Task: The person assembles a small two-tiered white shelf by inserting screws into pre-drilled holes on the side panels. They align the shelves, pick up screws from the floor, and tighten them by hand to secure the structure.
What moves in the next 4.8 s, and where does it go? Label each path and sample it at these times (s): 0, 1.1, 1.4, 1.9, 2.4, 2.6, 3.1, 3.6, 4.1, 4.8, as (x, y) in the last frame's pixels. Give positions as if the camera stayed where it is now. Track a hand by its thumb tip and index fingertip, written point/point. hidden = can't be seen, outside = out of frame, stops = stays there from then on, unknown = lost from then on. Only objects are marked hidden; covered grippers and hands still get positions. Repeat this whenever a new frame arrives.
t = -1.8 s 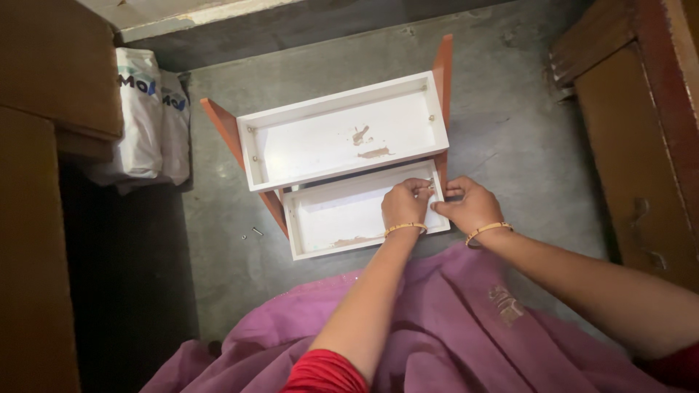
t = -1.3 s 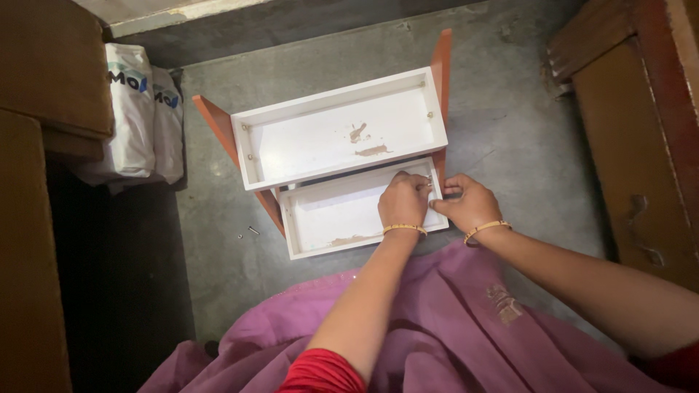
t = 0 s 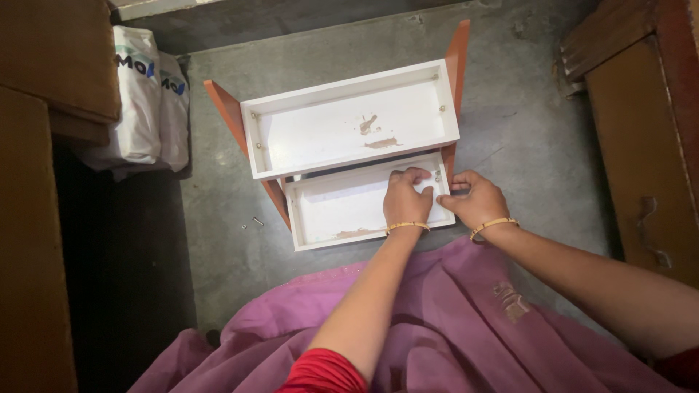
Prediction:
left hand: (430, 189)/(427, 176) (428, 190)/(434, 182) (428, 190)/(431, 175) (430, 185)/(433, 180) (434, 176)/(433, 182) (435, 176)/(437, 181) (436, 178)/(434, 183) (420, 180)/(416, 173) (248, 222)/(242, 212) (262, 220)/(261, 221)
right hand: (441, 199)/(454, 183) (441, 199)/(453, 184) (441, 199)/(454, 184) (442, 200)/(454, 184) (441, 200)/(453, 184) (441, 200)/(454, 184) (442, 200)/(454, 184) (438, 183)/(457, 162) (367, 208)/(369, 203) (368, 242)/(363, 231)

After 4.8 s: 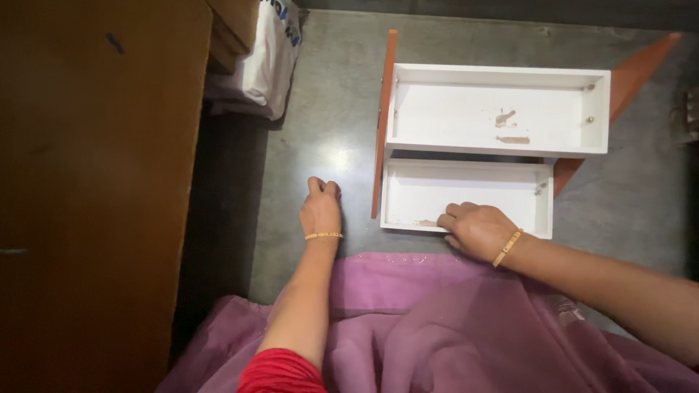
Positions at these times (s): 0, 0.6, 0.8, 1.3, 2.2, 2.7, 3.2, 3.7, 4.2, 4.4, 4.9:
metal screw: (334, 193) (335, 195) (334, 196) (370, 180) (372, 178) (373, 177) (371, 172) (369, 180) (366, 183) (367, 183) (378, 184)
left hand: (337, 193)/(335, 194) (334, 198)/(329, 196) (332, 199)/(327, 199) (364, 182)/(362, 179) (366, 177)/(367, 175) (366, 179)/(368, 176) (364, 176)/(368, 172) (365, 180)/(368, 176) (364, 183)/(362, 178) (365, 181)/(363, 180) (372, 183)/(371, 180)
right hand: (450, 239)/(446, 227) (448, 235)/(445, 225) (448, 236)/(447, 227) (453, 234)/(453, 233) (454, 235)/(459, 233) (455, 233)/(460, 232) (449, 234)/(451, 231) (447, 237)/(440, 226) (448, 236)/(442, 227) (449, 238)/(442, 228) (463, 242)/(457, 235)

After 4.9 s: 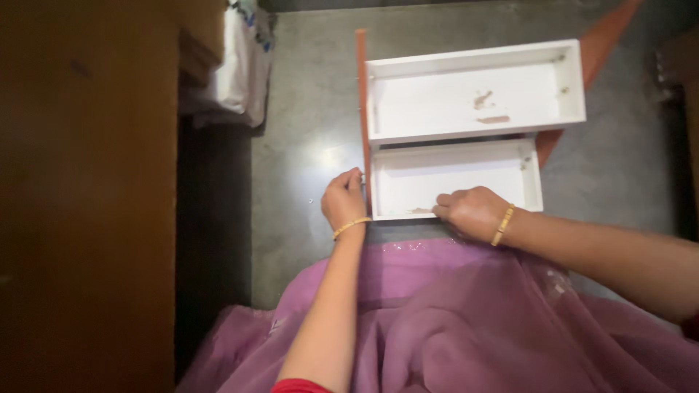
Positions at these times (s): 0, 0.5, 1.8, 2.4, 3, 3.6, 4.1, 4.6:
small metal nut: (310, 201) (310, 201) (310, 201) hidden hidden (404, 167) hidden hidden
left hand: (355, 175)/(354, 171) (349, 166)/(356, 182) (354, 174)/(356, 178) (334, 195)/(321, 186) (317, 206)/(312, 205) (408, 189)/(403, 183) (411, 178)/(407, 164) (370, 190)/(361, 177)
right hand: (452, 222)/(446, 215) (452, 226)/(444, 221) (444, 219)/(434, 219) (435, 221)/(425, 212) (431, 217)/(424, 211) (417, 174)/(418, 185) (422, 159)/(415, 158) (422, 164)/(421, 161)

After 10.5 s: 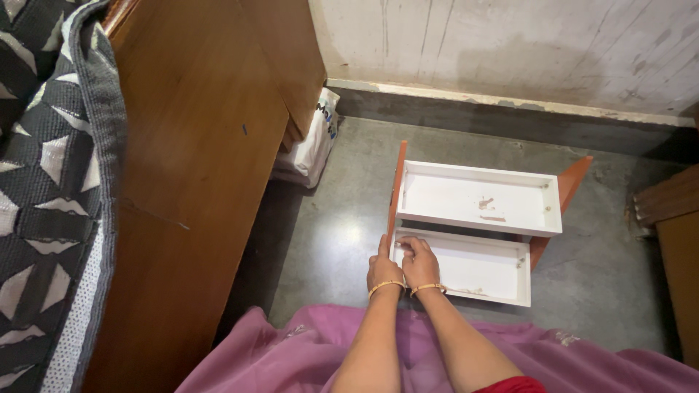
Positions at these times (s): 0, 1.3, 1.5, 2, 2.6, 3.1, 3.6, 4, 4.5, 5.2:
right hand: (410, 256)/(401, 241) (410, 255)/(399, 241) (410, 256)/(399, 240) (407, 253)/(399, 243) (409, 255)/(399, 242) (409, 254)/(401, 239) (408, 254)/(398, 240) (398, 244)/(399, 241) stops

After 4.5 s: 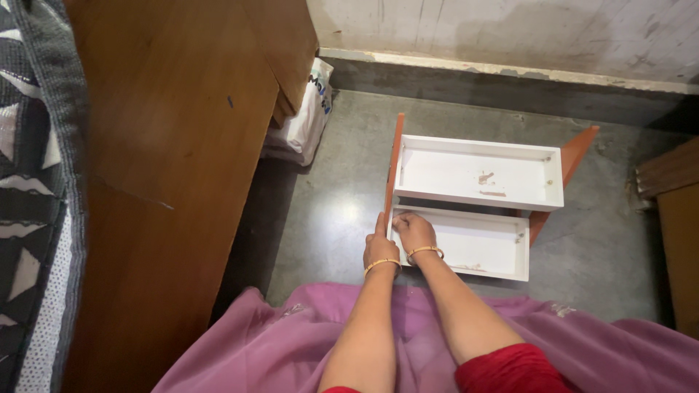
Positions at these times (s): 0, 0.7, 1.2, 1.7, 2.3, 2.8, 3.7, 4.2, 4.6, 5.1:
right hand: (396, 220)/(397, 220) (395, 223)/(397, 218) (397, 218)/(396, 221) (395, 224)/(398, 218) (408, 228)/(403, 217) (398, 226)/(400, 219) stops

